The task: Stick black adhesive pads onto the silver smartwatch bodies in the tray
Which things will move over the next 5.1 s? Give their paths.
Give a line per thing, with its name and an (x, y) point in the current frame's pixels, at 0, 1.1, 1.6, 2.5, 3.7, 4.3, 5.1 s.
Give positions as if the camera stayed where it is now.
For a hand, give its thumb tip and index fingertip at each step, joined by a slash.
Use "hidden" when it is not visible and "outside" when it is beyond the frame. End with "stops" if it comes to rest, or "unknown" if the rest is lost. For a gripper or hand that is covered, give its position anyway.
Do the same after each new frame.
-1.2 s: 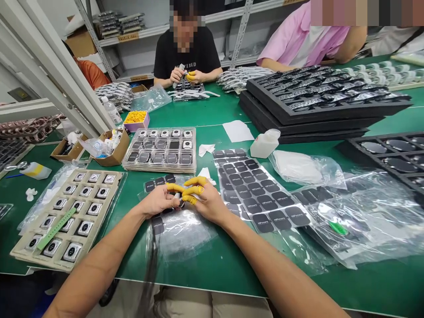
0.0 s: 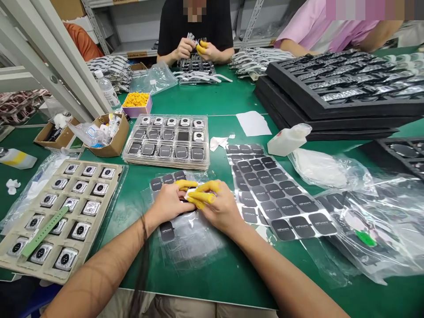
silver smartwatch body: (189, 194) (187, 184) (187, 186) (197, 195) (197, 196) (181, 178) (182, 145)
white cleaning wipe: (192, 192) (221, 173) stops
black adhesive pad: (168, 235) (165, 231) (160, 228) (197, 195) (197, 196) (182, 177) (182, 144)
left hand: (196, 206)/(197, 187) (193, 196)/(191, 180) (194, 198)/(192, 182) (199, 206)/(198, 193) (198, 205)/(199, 191) (191, 190)/(182, 171) (197, 134)/(194, 136)
right hand: (197, 194)/(192, 192) (171, 233)/(168, 219) (177, 223)/(168, 226) (200, 192)/(201, 189) (198, 191)/(201, 188) (196, 202)/(190, 185) (188, 206)/(182, 199)

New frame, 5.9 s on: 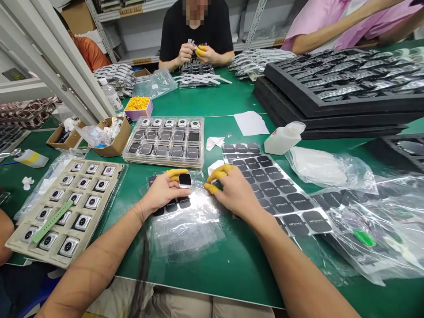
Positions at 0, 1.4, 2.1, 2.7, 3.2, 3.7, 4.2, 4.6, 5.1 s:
silver smartwatch body: (185, 180) (174, 168) (177, 174) (196, 189) (194, 190) (195, 189) (189, 183) (196, 130) (193, 137)
black adhesive pad: hidden (184, 200) (180, 203) (195, 188) (195, 190) (196, 189) (189, 182) (196, 129) (193, 136)
left hand: (193, 191)/(188, 173) (181, 177)/(177, 163) (183, 181)/(183, 174) (196, 199)/(196, 183) (198, 200)/(195, 199) (199, 201)/(197, 189) (195, 196)/(191, 177) (195, 143)/(194, 128) (194, 128)/(193, 126)
right hand: (205, 182)/(206, 181) (183, 204)/(181, 187) (186, 199)/(182, 202) (194, 185)/(199, 181) (194, 184)/(199, 182) (195, 184)/(200, 180) (197, 186)/(195, 170) (182, 198)/(180, 191) (183, 197)/(180, 192)

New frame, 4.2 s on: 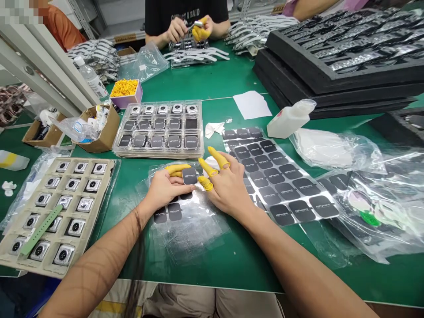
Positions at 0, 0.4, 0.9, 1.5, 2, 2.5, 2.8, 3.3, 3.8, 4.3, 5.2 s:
silver smartwatch body: (189, 177) (193, 117) (191, 125) stops
silver smartwatch body: (192, 110) (192, 110) (190, 107) (183, 178) (185, 176) (194, 182) (193, 181) (188, 175) (182, 172) (179, 171) (177, 170)
white cleaning wipe: (212, 163) (212, 163) (212, 163) (212, 163) (212, 163) (210, 177) (203, 186) (213, 168) (221, 163) stops
clear sheet of black pads: (179, 212) (180, 203) (178, 205) (180, 211) stops
black adhesive pad: (189, 176) (193, 116) (191, 124) stops
left hand: (197, 191)/(191, 170) (193, 132)/(191, 114) (190, 114)/(190, 112) (191, 177)/(188, 177) (197, 187)/(187, 168) (202, 198)/(197, 172) (199, 196)/(196, 174) (198, 187)/(188, 169) (190, 183)/(185, 166) (189, 181)/(185, 168) (187, 179)/(185, 169)
right hand: (199, 179)/(195, 162) (183, 193)/(180, 186) (183, 193)/(179, 186) (199, 180)/(192, 172) (205, 182)/(205, 169) (205, 177)/(202, 171) (195, 185)/(190, 183) (202, 173)/(201, 167) (180, 204)/(179, 196) (186, 208)/(182, 219) (179, 201)/(175, 199)

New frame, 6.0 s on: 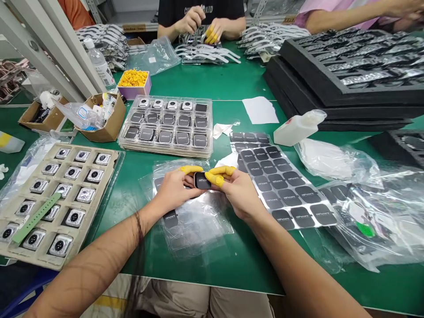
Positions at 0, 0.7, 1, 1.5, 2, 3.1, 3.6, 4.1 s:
silver smartwatch body: (202, 181) (201, 181) (201, 181) (197, 175) (203, 108) (201, 103) stops
silver smartwatch body: (187, 106) (187, 106) (187, 106) (187, 106) hidden (192, 174) (183, 171) (196, 179)
white cleaning wipe: (227, 162) (227, 162) (227, 162) (227, 162) (227, 162) (227, 162) (227, 162) (204, 179)
clear sheet of black pads: (186, 208) (186, 208) (186, 208) (186, 208) (183, 199) (189, 209) stops
black adhesive pad: (203, 181) (202, 181) (201, 181) (197, 175) (202, 107) hidden hidden hidden
left hand: (204, 192)/(203, 177) (203, 192)/(204, 177) (204, 192)/(200, 189) (206, 190)/(199, 169) (204, 122)/(202, 105) (209, 174)/(202, 165) (194, 166)/(186, 162) (203, 194)/(199, 172)
right hand: (206, 177)/(208, 173) (204, 177)/(208, 174) (203, 176)/(206, 174) (208, 176)/(203, 163) (187, 195)/(183, 180) (208, 179)/(204, 169) (198, 203)/(203, 206) (203, 180)/(197, 178)

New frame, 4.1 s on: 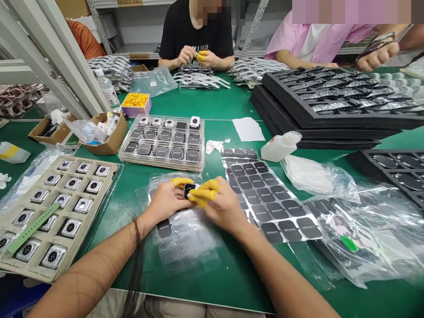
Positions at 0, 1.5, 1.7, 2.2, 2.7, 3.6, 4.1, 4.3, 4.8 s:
silver smartwatch body: (189, 191) (184, 184) (191, 190) (194, 195) (194, 196) (193, 192) stops
white cleaning wipe: (197, 192) (216, 175) stops
black adhesive pad: (164, 229) (166, 231) (200, 194) (193, 195) (194, 195) (192, 192) stops
left hand: (195, 206)/(192, 184) (192, 195)/(188, 182) (199, 204)/(193, 183) (201, 208)/(198, 187) (200, 208)/(195, 206) (203, 203)/(195, 193) (201, 203)/(195, 186) (200, 202)/(192, 199) (203, 205)/(195, 186)
right hand: (195, 192)/(190, 190) (183, 228)/(178, 234) (205, 193)/(208, 183) (196, 191)/(199, 190) (196, 191)/(198, 190) (197, 191)/(201, 184) (196, 192)/(200, 186) (196, 192)/(198, 191) (197, 189)/(201, 189)

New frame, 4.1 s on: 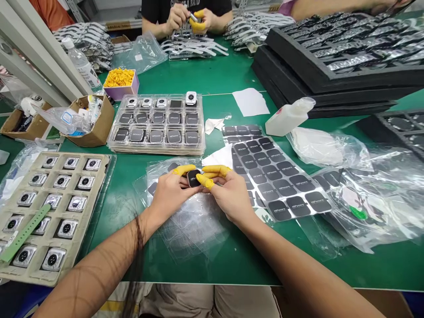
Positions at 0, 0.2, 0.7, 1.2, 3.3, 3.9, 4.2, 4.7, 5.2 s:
silver smartwatch body: (194, 178) (193, 178) (196, 178) (195, 178) hidden (173, 103) stops
silver smartwatch body: (161, 103) (161, 103) (161, 103) (161, 103) hidden (158, 100) (158, 100) (194, 188) (189, 187)
clear sheet of black pads: (180, 208) (180, 208) (180, 208) (180, 208) (184, 197) (183, 198) (178, 196) (180, 211) (180, 211)
black adhesive pad: (194, 178) (193, 178) (196, 178) (195, 178) hidden (173, 102) stops
left hand: (205, 189)/(196, 172) (204, 188)/(194, 186) (206, 191)/(196, 171) (205, 191)/(198, 174) (188, 106)/(186, 97) (163, 108)/(156, 101) (165, 107)/(157, 95) (200, 199)/(192, 187) (198, 194)/(189, 176)
right hand: (199, 178)/(202, 171) (198, 179)/(200, 176) (200, 176)/(203, 175) (199, 176)/(202, 175) (182, 192)/(178, 178) (181, 192)/(177, 177) (180, 192)/(177, 178) (191, 175)/(186, 170) (194, 177)/(191, 177)

